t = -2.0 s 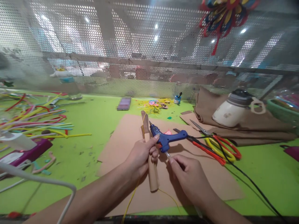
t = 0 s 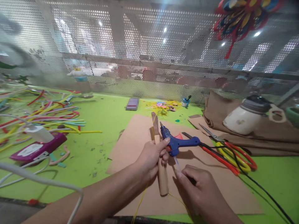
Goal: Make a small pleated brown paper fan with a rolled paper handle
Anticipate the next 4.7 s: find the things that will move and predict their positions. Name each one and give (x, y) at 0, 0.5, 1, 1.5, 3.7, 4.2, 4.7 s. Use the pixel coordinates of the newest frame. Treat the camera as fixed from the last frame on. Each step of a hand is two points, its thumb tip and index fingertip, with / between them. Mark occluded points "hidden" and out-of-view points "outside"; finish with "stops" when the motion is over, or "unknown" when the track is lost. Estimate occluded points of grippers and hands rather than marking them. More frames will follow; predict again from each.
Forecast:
folded brown paper fan with rolled handle and yellow string: (160, 155) (160, 155) (160, 154) (161, 156) (166, 150) (168, 151) (168, 155)
blue hot glue gun: (174, 142) (174, 144) (173, 143) (173, 142) (212, 168) (208, 167) hidden
translucent glue stick: (183, 180) (183, 182) (186, 185) (187, 186) (261, 191) (252, 192) hidden
left hand: (172, 138)/(163, 146) (172, 138)/(163, 147) (171, 138)/(162, 146) (173, 138)/(163, 147) (168, 138)/(171, 136) (171, 138)/(171, 138) (174, 141)/(174, 143)
right hand: (176, 171)/(188, 189) (176, 171)/(186, 188) (191, 163)/(186, 162) (178, 148)/(174, 138) (207, 174)/(202, 172) (204, 178)/(201, 171) unknown

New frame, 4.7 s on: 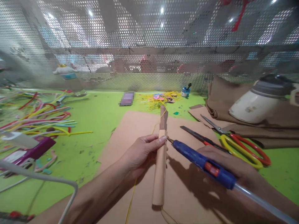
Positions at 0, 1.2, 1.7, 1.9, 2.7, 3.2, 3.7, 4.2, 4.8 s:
folded brown paper fan with rolled handle and yellow string: (161, 157) (160, 158) (160, 155) (160, 155) (159, 153) (160, 153) (159, 153) (158, 152) (158, 151)
blue hot glue gun: hidden (202, 165) (206, 179) (206, 179) (210, 190) (211, 194) (207, 180) (215, 203) (219, 201)
translucent glue stick: hidden (262, 208) (261, 221) (262, 220) outside outside (277, 220) outside outside
left hand: (168, 140)/(168, 141) (170, 142)/(170, 141) (168, 140)/(168, 140) (168, 140)/(168, 140) (167, 139)/(167, 138) (166, 138)/(166, 138) (167, 138)/(166, 138) (163, 137)/(164, 136) (163, 135)/(164, 135)

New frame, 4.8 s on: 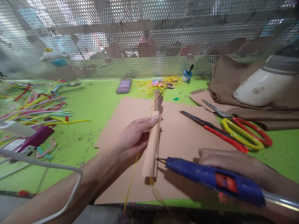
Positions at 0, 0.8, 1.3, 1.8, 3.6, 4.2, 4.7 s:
blue hot glue gun: (213, 179) (206, 177) (217, 181) (209, 186) (214, 180) (205, 181) (204, 167)
translucent glue stick: (282, 202) (277, 203) (288, 200) (278, 210) (282, 196) (274, 199) (272, 181)
right hand: (214, 203)/(202, 188) (209, 201)/(195, 184) (217, 207)/(198, 182) (216, 214)/(206, 196) (215, 208)/(215, 199) (214, 201)/(212, 200) (205, 182)/(212, 191)

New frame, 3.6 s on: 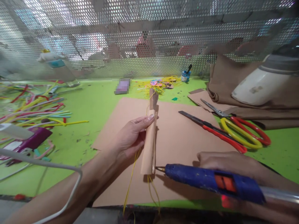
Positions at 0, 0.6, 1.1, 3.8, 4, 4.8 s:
folded brown paper fan with rolled handle and yellow string: (150, 133) (151, 134) (152, 134) (153, 140) stops
blue hot glue gun: (213, 181) (204, 182) (202, 167) hidden hidden (200, 132)
translucent glue stick: (281, 196) (273, 200) (272, 182) hidden hidden (292, 148)
left hand: (154, 119)/(157, 118) (155, 120)/(158, 120) (156, 120)/(158, 119) (163, 125)/(163, 125) (164, 127)/(165, 124) (164, 129)/(167, 124)
right hand: (215, 210)/(214, 200) (213, 202)/(211, 201) (203, 183)/(211, 192) unknown

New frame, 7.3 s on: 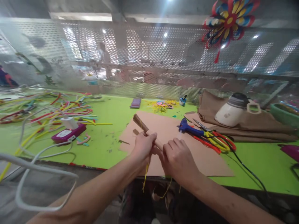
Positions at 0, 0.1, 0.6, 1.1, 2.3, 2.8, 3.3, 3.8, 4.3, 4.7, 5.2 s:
folded brown paper fan with rolled handle and yellow string: (150, 136) (151, 138) (158, 153) (158, 156) (161, 154) stops
left hand: (159, 133)/(153, 135) (161, 136)/(155, 137) (160, 164)/(160, 162) (167, 159)/(166, 165) (167, 156)/(168, 161) (164, 156)/(168, 159) (163, 156)/(167, 158) (164, 155)/(167, 157) (162, 155)/(168, 154) (161, 155)/(166, 154) (166, 153)/(163, 161)
right hand: (162, 151)/(164, 154) (167, 153)/(169, 158) (180, 162)/(180, 167) (180, 163)/(181, 170) (184, 164)/(183, 164) (185, 163)/(186, 165) (185, 164)/(187, 165) (187, 163)/(187, 165) (185, 163)/(179, 161) (187, 161)/(185, 163) (184, 159)/(184, 163)

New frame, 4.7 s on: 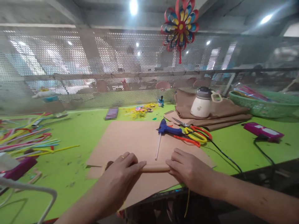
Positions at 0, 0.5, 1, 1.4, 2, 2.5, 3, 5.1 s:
left hand: (139, 172)/(147, 168) (145, 167)/(143, 179) unknown
right hand: (170, 169)/(169, 172) (168, 167)/(168, 171) (172, 168)/(168, 169) (163, 172)/(162, 172) (189, 166)/(179, 166) (167, 170)/(166, 172) (168, 168)/(165, 172) (166, 167)/(163, 171)

